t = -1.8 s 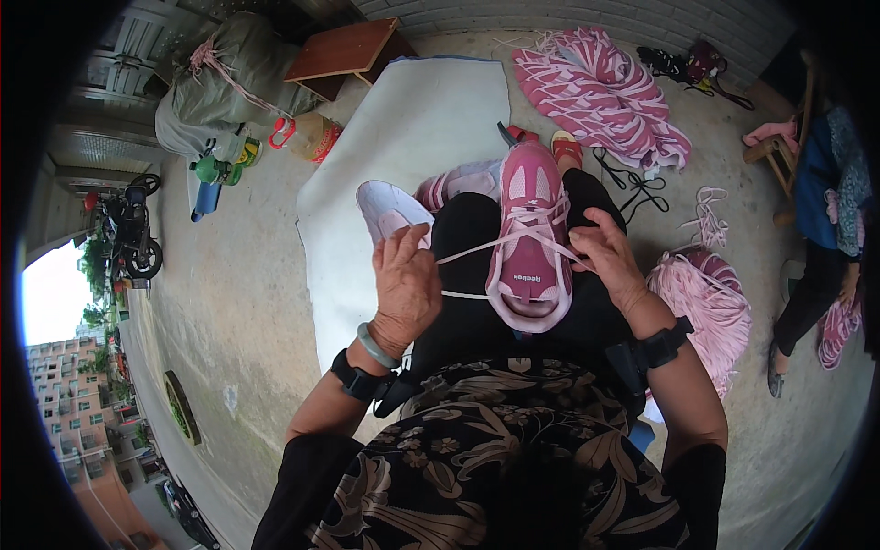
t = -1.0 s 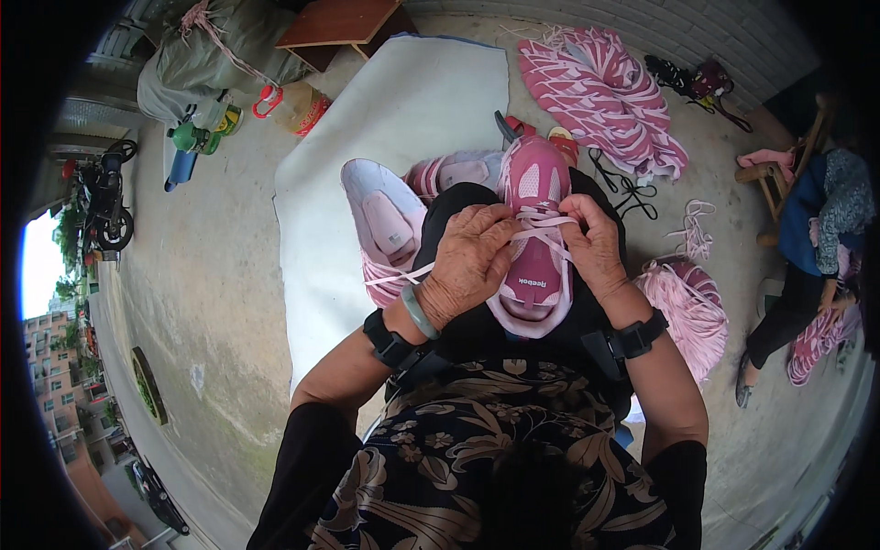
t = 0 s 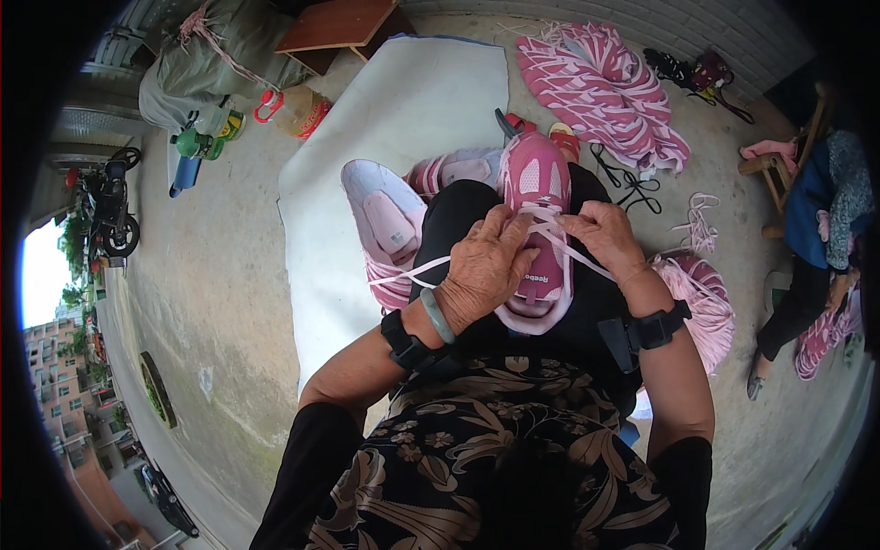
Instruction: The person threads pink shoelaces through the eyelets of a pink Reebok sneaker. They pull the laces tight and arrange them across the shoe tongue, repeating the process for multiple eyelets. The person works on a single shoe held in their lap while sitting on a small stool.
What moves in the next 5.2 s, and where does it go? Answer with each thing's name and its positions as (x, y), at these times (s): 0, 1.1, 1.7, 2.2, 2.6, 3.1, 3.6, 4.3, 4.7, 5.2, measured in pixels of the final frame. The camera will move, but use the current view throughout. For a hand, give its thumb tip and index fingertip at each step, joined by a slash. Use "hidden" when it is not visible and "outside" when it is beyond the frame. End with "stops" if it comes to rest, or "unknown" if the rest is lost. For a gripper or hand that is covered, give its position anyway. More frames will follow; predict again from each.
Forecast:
left hand: (530, 250)/(528, 221) (521, 220)/(519, 208) (530, 233)/(534, 217) (515, 231)/(515, 222) (488, 244)/(484, 233) (510, 229)/(530, 212) (333, 236)/(326, 244) (169, 239)/(175, 250) (449, 271)/(433, 295) (494, 207)/(497, 224)
right hand: (559, 220)/(583, 233) (566, 262)/(578, 242) (536, 274)/(547, 226) (583, 254)/(590, 243) (616, 276)/(626, 267) (621, 279)/(625, 276) (728, 268)/(729, 265) (848, 311)/(849, 308) (619, 293)/(614, 305) (584, 198)/(570, 208)

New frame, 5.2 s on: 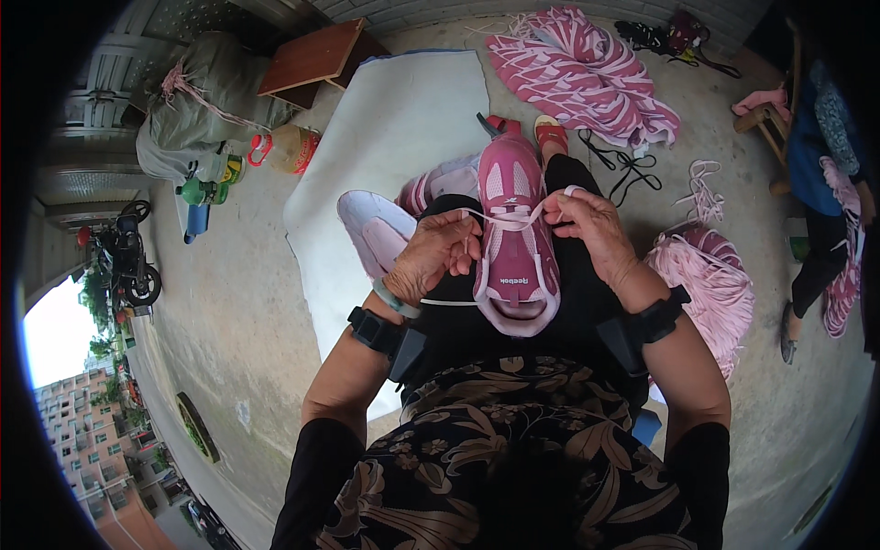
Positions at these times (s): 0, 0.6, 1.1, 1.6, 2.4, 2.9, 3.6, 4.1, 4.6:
pink shoelace: (512, 220) (514, 223) (512, 219) (520, 218) (493, 218) (502, 220) (538, 222) (535, 221) (523, 230)
left hand: (472, 217)/(478, 233) (470, 225)/(476, 237) (472, 226)/(477, 236) (493, 221)/(488, 230) (509, 252)/(492, 221) (502, 249)/(499, 223) (532, 243)/(535, 227) (537, 249)/(535, 239) (455, 270)/(458, 268)
right hand: (560, 192)/(550, 205) (552, 222)/(549, 218) (544, 218)/(546, 213) (561, 225)/(570, 226) (527, 243)/(522, 231) (528, 240)/(526, 237) (600, 273)/(613, 232) (561, 260)/(556, 224) (554, 268)/(579, 218)

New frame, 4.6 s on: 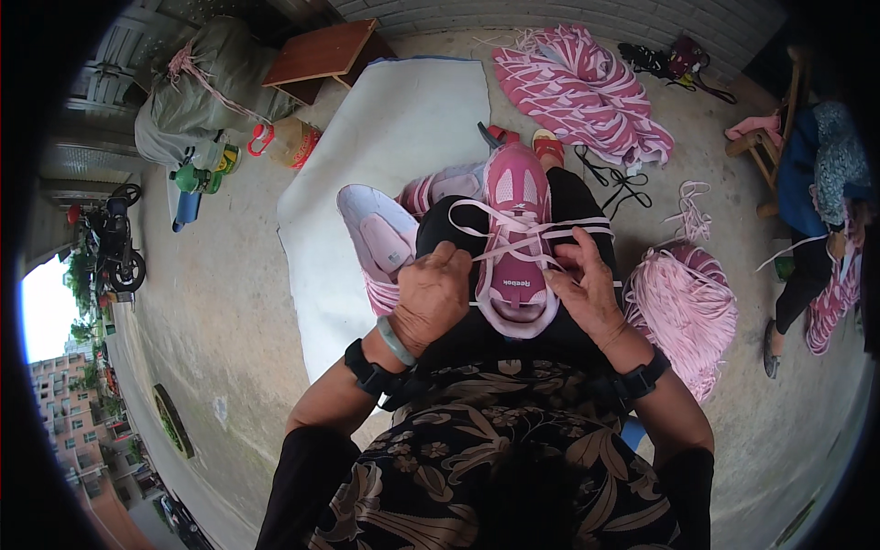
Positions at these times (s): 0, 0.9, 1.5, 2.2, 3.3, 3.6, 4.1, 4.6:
left hand: (455, 270)/(457, 269) (464, 212)/(463, 187) (460, 206)/(462, 220) (449, 230)/(437, 225) (342, 294)/(343, 294) (259, 281)/(258, 280) (394, 277)/(396, 297) (466, 186)/(475, 193)
right hand: (550, 273)/(575, 227) (577, 219)/(575, 214) (564, 208)/(557, 212) (587, 264)/(589, 264) (731, 306)/(730, 299) (795, 306)/(796, 294) (620, 289)/(615, 301) (561, 214)/(557, 209)

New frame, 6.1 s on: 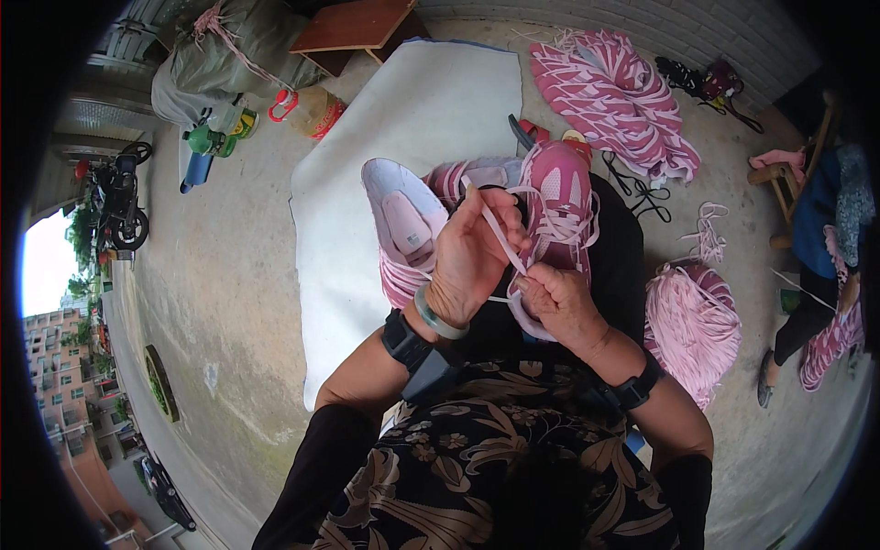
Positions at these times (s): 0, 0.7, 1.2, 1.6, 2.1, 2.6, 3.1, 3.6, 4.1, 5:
left hand: (478, 186)/(510, 194) (527, 228)/(523, 239) (540, 233)/(523, 237) (541, 266)/(523, 222) (531, 277)/(532, 220) (537, 270)/(536, 232) (617, 315)/(614, 310) (541, 265)/(540, 254) (521, 258)/(521, 244) (533, 254)/(536, 245)
right hand: (519, 284)/(529, 285) (557, 258)/(564, 259) (568, 260)/(574, 257) (555, 255)/(552, 243) (548, 253)/(546, 239) (610, 278)/(609, 267) (638, 322)/(640, 314) (561, 295)/(585, 265) (561, 291)/(574, 262) (567, 269)/(575, 253)

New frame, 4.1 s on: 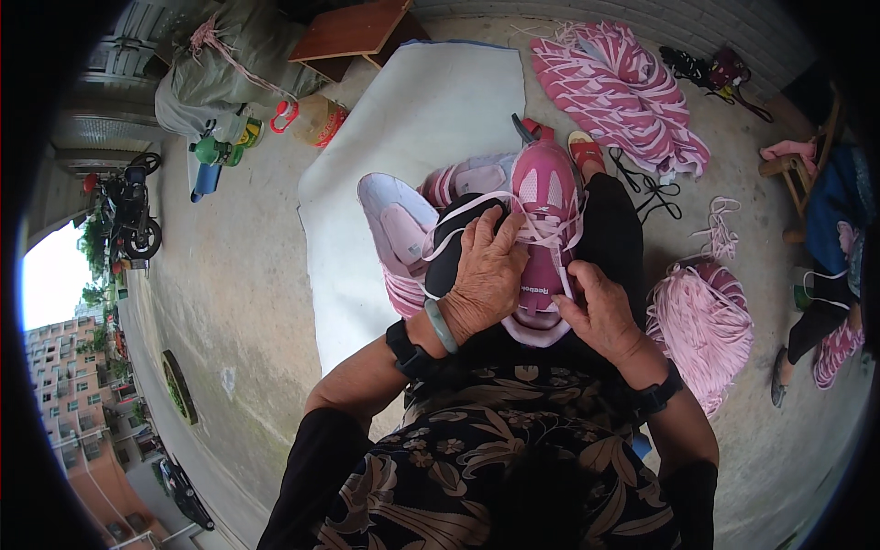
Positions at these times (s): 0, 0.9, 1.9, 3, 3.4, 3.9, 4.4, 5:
pink shoelace: (543, 231) (548, 227) (556, 245) (542, 240) (540, 241) (547, 241) (546, 243) (563, 245)
left hand: (519, 266)/(519, 252) (531, 262)/(534, 253) (527, 234)/(538, 217) (413, 205)/(411, 229) (496, 230)/(482, 236) (519, 244)/(519, 230) (510, 238)/(512, 226) (556, 257)/(559, 245)
right hand: (560, 300)/(573, 270) (565, 278)/(573, 262) (649, 296)/(648, 289) (603, 266)/(610, 273) (730, 316)/(726, 324) (651, 297)/(663, 269) (596, 279)/(603, 261) (581, 269)/(575, 236)

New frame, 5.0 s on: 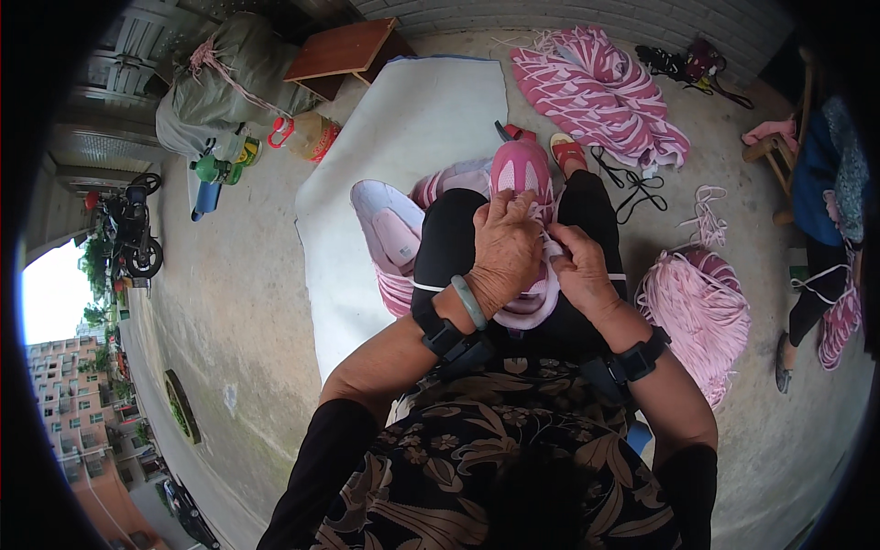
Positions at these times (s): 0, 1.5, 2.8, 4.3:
pink shoelace: (542, 231) (523, 234) (519, 244) (525, 221)
left hand: (535, 243)/(537, 231) (470, 257)/(472, 247) (501, 251)/(501, 236) (506, 254)/(515, 237)
right hand: (562, 254)/(553, 223) (570, 228)/(567, 212) (706, 57)/(690, 50) (546, 254)/(545, 242)

